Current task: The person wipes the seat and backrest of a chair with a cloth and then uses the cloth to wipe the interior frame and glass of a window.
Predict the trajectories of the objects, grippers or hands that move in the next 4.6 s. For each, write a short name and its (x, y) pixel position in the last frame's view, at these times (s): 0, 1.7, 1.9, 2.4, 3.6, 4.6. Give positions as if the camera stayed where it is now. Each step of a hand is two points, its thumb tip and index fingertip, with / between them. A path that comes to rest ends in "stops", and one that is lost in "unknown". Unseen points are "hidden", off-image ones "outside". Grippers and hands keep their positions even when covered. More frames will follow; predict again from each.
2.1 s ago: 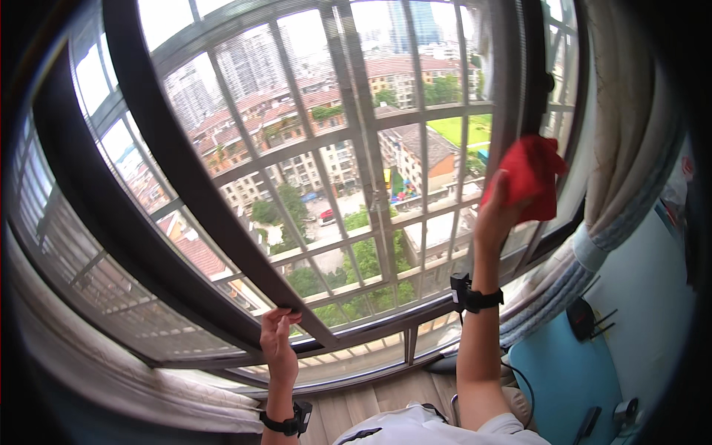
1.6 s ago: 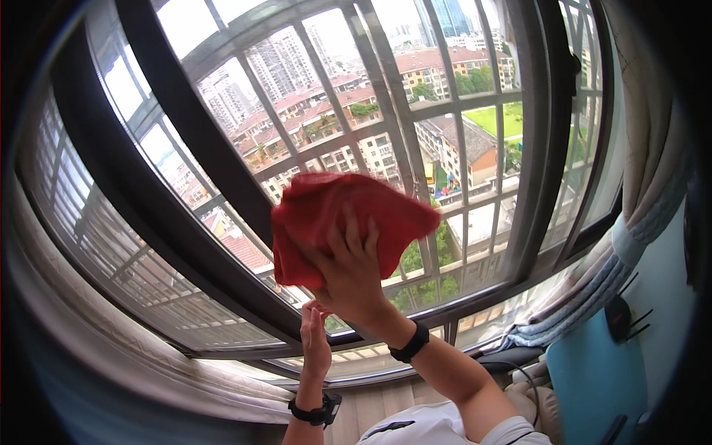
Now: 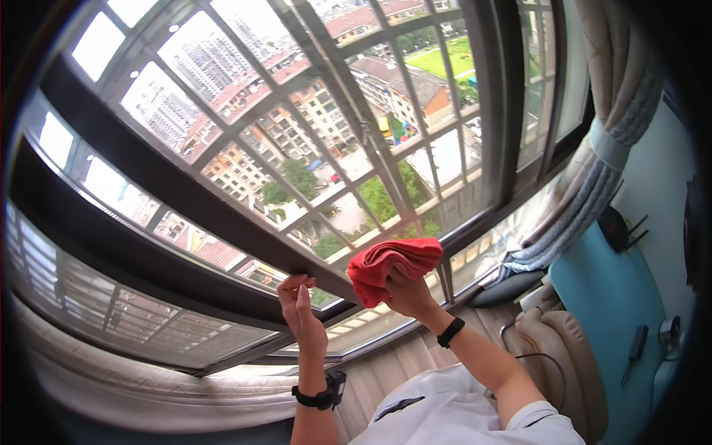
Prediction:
red cloth: (389, 265) (445, 282) (469, 281) (526, 196) (364, 335) (489, 283)
left hand: (300, 285)/(300, 274) (339, 276)/(316, 264) (336, 281)/(315, 271) (385, 332)/(379, 321) (343, 383)/(339, 374) (407, 338)/(405, 332)
right hand: (379, 289)/(368, 271) (451, 266)/(447, 261) (500, 251)/(484, 247) (508, 197)/(519, 190) (388, 309)/(371, 306) (508, 271)/(500, 264)

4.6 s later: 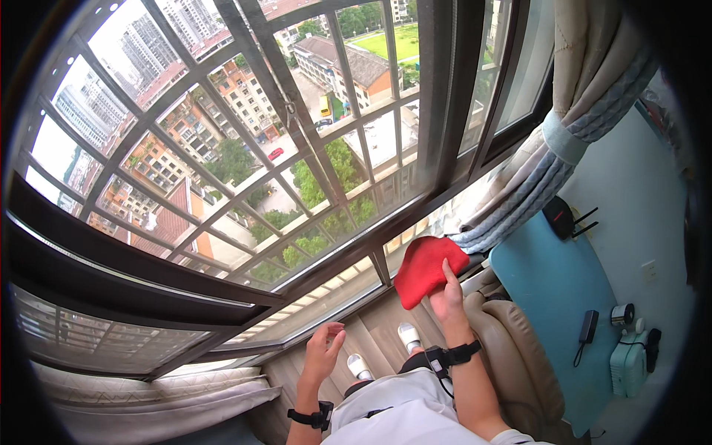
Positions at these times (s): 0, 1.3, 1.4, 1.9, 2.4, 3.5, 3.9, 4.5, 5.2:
red cloth: (427, 269) (420, 314) (431, 306) (457, 266) (413, 234) (398, 273) (315, 282) (297, 281) (63, 167)
left hand: (343, 330)/(341, 323) (347, 290)/(393, 298) (358, 280)/(397, 279) (384, 234)/(416, 221) (353, 212)/(364, 186) (201, 253)/(261, 238) (195, 328)/(205, 319) (233, 302)/(237, 286) (229, 294)/(246, 291)
right hand: (447, 257)/(438, 250) (495, 324)/(474, 288) (508, 317)/(485, 282) (483, 289)/(497, 249) (456, 257)/(448, 215) (360, 276)/(377, 237) (295, 289)/(307, 266) (269, 291)/(272, 282) (72, 221)/(69, 187)

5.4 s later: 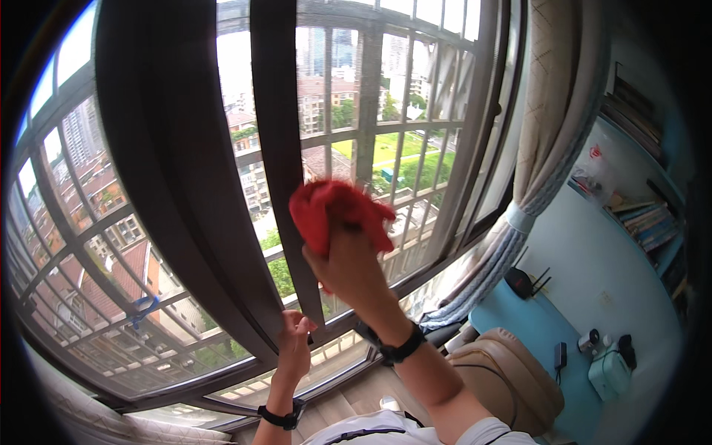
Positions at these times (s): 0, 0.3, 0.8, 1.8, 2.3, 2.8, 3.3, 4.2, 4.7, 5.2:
red cloth: (337, 214) (337, 319) (398, 298) (520, 240) (528, 251) (499, 252) (442, 278) (435, 221) (445, 164) (410, 261)
dark-framed sliding window panel: (395, 150) (395, 150) (402, 154) (497, 158) (497, 161) (484, 159) stops
left hand: (303, 316)/(304, 314) (294, 342)/(290, 332) (304, 334)/(285, 312) (423, 267)/(403, 243) (452, 245)/(428, 226) (424, 289)/(415, 268) (368, 329)/(363, 318) (300, 338)/(293, 325) (302, 336)/(293, 324) (296, 333)/(291, 323)
right hand: (307, 241)/(318, 215) (317, 328)/(319, 316) (396, 299)/(398, 288) (540, 239)/(534, 228) (552, 250)/(543, 239) (527, 251)/(513, 239) (472, 270)/(455, 259) (424, 216)/(434, 213) (419, 168)/(451, 163) (399, 257)/(407, 253)

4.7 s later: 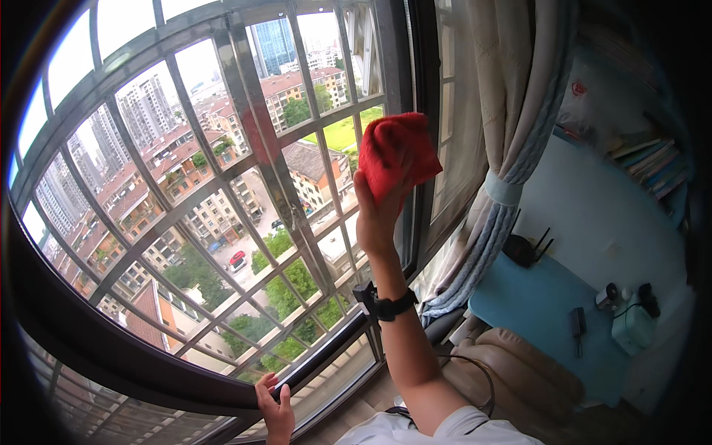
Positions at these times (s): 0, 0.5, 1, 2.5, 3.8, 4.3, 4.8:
red cloth: (396, 151) (394, 267) (365, 170) (381, 254) (203, 254) (263, 332) (170, 252)
left hand: (285, 384)/(273, 372) (278, 381)/(271, 371) (286, 377)/(281, 368) (272, 432)/(262, 420) (234, 411)/(205, 407) (224, 414)/(209, 405) (237, 406)/(210, 406)
right hand: (358, 170)/(407, 146) (379, 267)/(390, 257) (312, 208)/(373, 161) (363, 243)/(397, 224) (182, 317)/(163, 272) (252, 367)/(235, 344) (156, 315)/(140, 260)

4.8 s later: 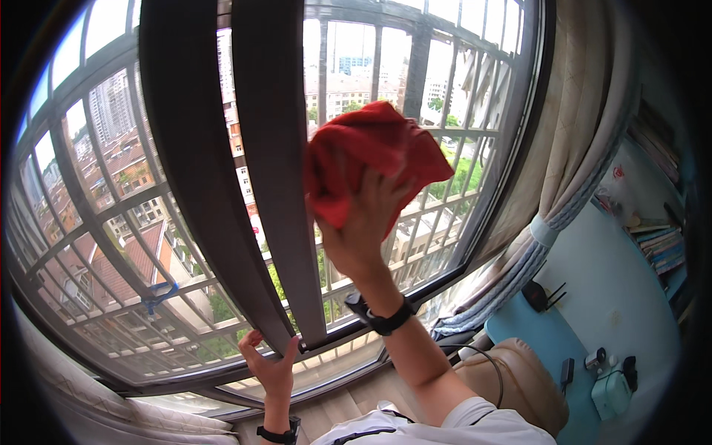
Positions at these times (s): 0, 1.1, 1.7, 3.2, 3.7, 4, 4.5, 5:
red cloth: (370, 158) (403, 166) (377, 292) (458, 260) (429, 166) (366, 275) (356, 294) (368, 288)
left hand: (292, 336)/(260, 329) (308, 319)/(255, 321) (303, 316)/(255, 323) (292, 324)/(225, 328) (295, 324)/(226, 329) (310, 316)/(234, 321) (276, 347)/(220, 337) (99, 367)/(75, 366)
right hand: (307, 205)/(331, 152) (345, 205)/(378, 157) (353, 308)/(363, 281) (442, 261)/(450, 251) (377, 202)/(407, 162) (326, 295)/(328, 272) (351, 287)/(360, 273) (349, 293)/(352, 280)

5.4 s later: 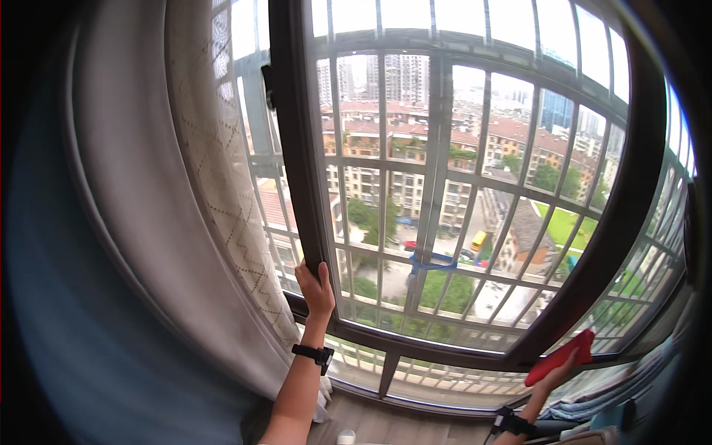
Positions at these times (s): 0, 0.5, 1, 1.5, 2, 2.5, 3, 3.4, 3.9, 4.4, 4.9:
red cloth: (562, 357) (579, 231) (370, 175) (573, 228) (580, 228) (358, 172) (440, 248) (568, 214) (537, 274) (583, 218) (522, 369)
left hand: (322, 261)/(311, 257) (331, 265)/(316, 261) (335, 266)/(319, 259) (323, 263)/(307, 260) (324, 264)/(310, 261) (331, 267)/(316, 264) (321, 265)/(308, 265) (312, 264)/(300, 262) (309, 264)/(297, 260) (309, 264)/(299, 263) (308, 267)/(293, 261)
right hand: (577, 348)/(576, 344) (554, 233)/(581, 220) (329, 208)/(334, 174) (532, 241)/(547, 214) (524, 225)/(564, 204) (321, 211)/(320, 167) (432, 280)/(423, 255) (547, 254)/(553, 231) (517, 297)/(531, 283) (551, 244)/(565, 226) (554, 373)/(544, 357)

